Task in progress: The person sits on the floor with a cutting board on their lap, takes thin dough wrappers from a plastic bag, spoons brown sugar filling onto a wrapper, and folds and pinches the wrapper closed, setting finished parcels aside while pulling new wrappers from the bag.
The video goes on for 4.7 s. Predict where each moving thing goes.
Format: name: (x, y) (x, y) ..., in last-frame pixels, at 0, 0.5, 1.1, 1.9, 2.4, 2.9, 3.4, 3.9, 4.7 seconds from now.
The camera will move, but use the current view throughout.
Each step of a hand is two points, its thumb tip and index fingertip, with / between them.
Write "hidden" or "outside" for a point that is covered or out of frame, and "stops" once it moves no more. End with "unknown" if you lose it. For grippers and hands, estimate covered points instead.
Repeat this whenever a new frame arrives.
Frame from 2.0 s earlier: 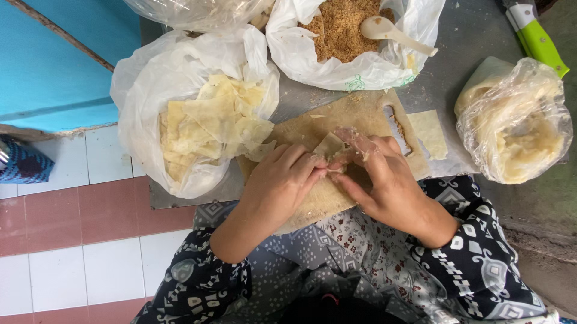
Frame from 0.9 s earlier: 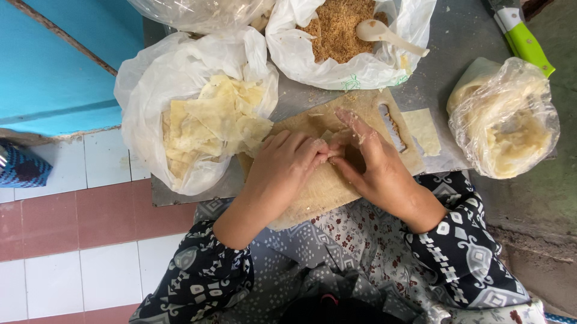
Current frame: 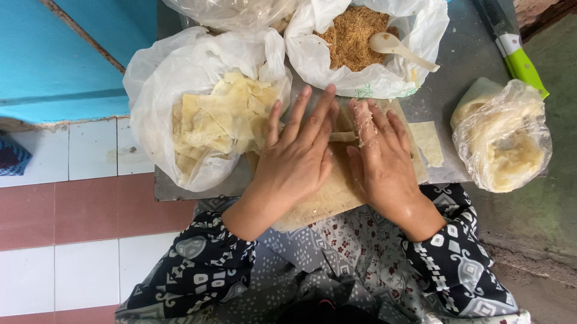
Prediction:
thin dough wrapper: hidden hidden (213, 99) (339, 193) (333, 157) (325, 165) (317, 162) (313, 159) (318, 179)
left hand: (328, 150)/(333, 103) (90, 90)/(64, 61) (138, 91)/(156, 114) (333, 185)/(336, 168) (317, 162)/(312, 115) (304, 172)/(286, 121) (301, 173)/(282, 161) (313, 159)/(301, 143) (328, 211)/(331, 190)
right hand: (351, 151)/(362, 107) (321, 112)/(307, 63) (229, 121)/(225, 54) (360, 180)/(375, 123) (514, 182)/(513, 164) (526, 185)/(512, 175) (546, 180)/(535, 169) (338, 156)/(335, 139) (349, 181)/(318, 157)

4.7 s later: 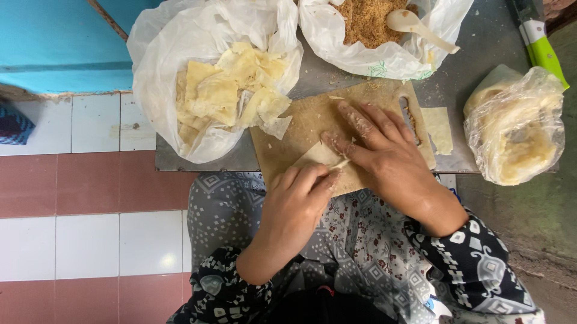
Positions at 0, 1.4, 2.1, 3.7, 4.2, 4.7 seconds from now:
thin dough wrapper: (323, 158) (338, 162) stops
left hand: (330, 193)/(335, 172) (277, 118)/(275, 111) (314, 186)/(315, 176) (307, 172)/(304, 165) unknown
right hand: (354, 165)/(324, 138) (398, 167)/(446, 117) (326, 189)/(354, 126) (414, 142)/(405, 125) (480, 172)/(458, 153) (558, 192)/(533, 157)

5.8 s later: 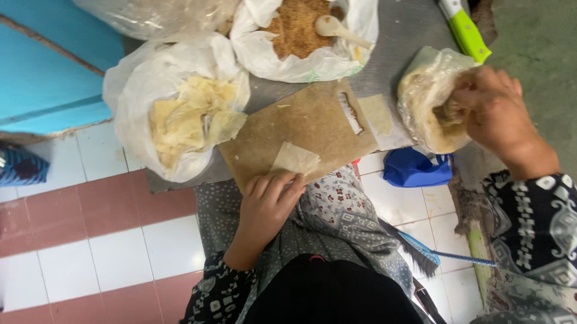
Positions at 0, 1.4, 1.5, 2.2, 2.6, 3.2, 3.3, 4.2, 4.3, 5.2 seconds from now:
white plastic spoon: (340, 31) (340, 31) (340, 31) (340, 31) (333, 38) (330, 29) (333, 22) (351, 39) (346, 70) (300, 176)
left hand: (303, 192)/(302, 176) (293, 192)/(300, 172) (287, 183)/(290, 165) (280, 176)/(274, 172) (283, 168)/(274, 162) (280, 170)/(271, 155) (283, 174)/(273, 154) (282, 175)/(273, 155) (283, 177)/(273, 156) (287, 175)/(274, 153)
right hand: (468, 106)/(452, 108) (339, 116)/(314, 92) (364, 47)/(353, 22) (373, 31)/(378, 7) (355, 51)/(374, 23) (352, 44)/(350, 42) (348, 28)/(350, 21) (393, 24)/(382, 39) (394, 53)/(380, 64) (336, 213)/(325, 198)

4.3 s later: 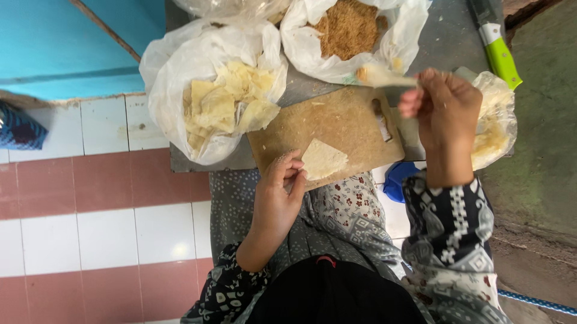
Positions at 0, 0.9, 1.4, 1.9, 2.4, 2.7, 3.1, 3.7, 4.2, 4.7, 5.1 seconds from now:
white plastic spoon: (385, 78) (324, 175) (347, 41) (341, 48) stops
thin dough wrapper: (323, 160) (325, 157) (327, 159) (325, 159) (322, 159) (318, 157) (321, 159) (319, 160) (322, 153) (313, 155) (313, 153)
left hand: (304, 174)/(297, 152) (309, 173)/(299, 149) (314, 170)/(311, 147) (317, 173)/(314, 165) (320, 170)/(314, 165) (320, 172)/(311, 158) (322, 173)/(319, 161) (323, 187)/(318, 170) (317, 164)/(308, 162) (312, 168)/(306, 162) (312, 164)/(307, 159)
right hand: (432, 69)/(417, 77) (354, 216)/(347, 200) (364, 80)/(344, 48) (372, 124)/(367, 109) (342, 162)/(346, 128) (330, 165)/(333, 130) (339, 167)/(334, 140) (334, 176)/(321, 148) (330, 168)/(334, 133) (326, 168)/(321, 137) (325, 163)/(316, 135)

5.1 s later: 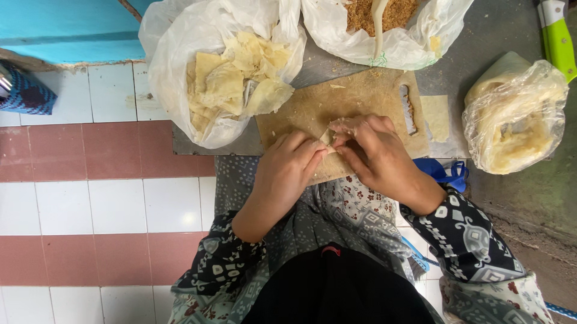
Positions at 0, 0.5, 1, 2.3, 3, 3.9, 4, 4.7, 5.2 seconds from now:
thin dough wrapper: hidden hidden hidden hidden hidden (335, 55) (328, 58) (321, 93) (321, 93)
thin dough wrapper: hidden hidden hidden hidden (254, 67) (281, 73) (278, 78) (340, 103) (355, 123)
left hand: (325, 153)/(320, 148) (323, 147)/(311, 145) (319, 157)/(318, 135) (156, 76)/(152, 68) (247, 79)/(238, 60) (269, 77)/(280, 75) (264, 79)/(272, 69) (331, 117)/(328, 98) (343, 134)/(339, 121)
right hand: (339, 153)/(333, 122) (332, 151)/(330, 128) (345, 160)/(338, 126) (257, 30)/(247, 19) (267, 63)/outside (342, 61)/(356, 15) (338, 66)/(343, 14) (352, 116)/(385, 69) (366, 130)/(399, 91)

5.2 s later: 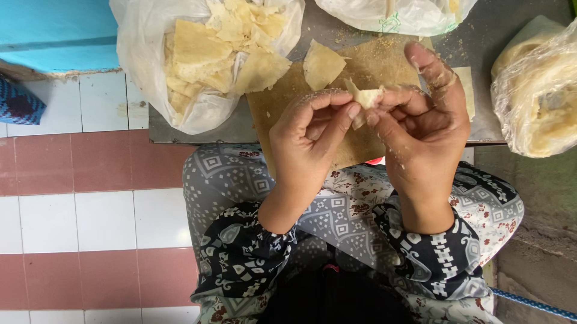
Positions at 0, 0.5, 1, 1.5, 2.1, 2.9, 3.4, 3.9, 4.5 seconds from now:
thin dough wrapper: (364, 100) (375, 111) (364, 113) (407, 107) (347, 139) (318, 130) (412, 104) (339, 139) (343, 122)
left hand: (349, 113)/(344, 96) (367, 124)/(367, 100) (346, 114)/(349, 102) (349, 146)/(346, 109) (334, 138)/(330, 130) (309, 117)/(307, 96) (352, 102)/(352, 76) (330, 123)/(336, 117) (332, 110)/(333, 91)
right hand: (377, 108)/(416, 59) (386, 115)/(434, 65) (376, 113)/(413, 61) (425, 105)/(438, 83) (369, 137)/(387, 95) (374, 113)/(386, 85) (430, 96)/(488, 70) (366, 132)/(393, 91) (379, 124)/(390, 103)

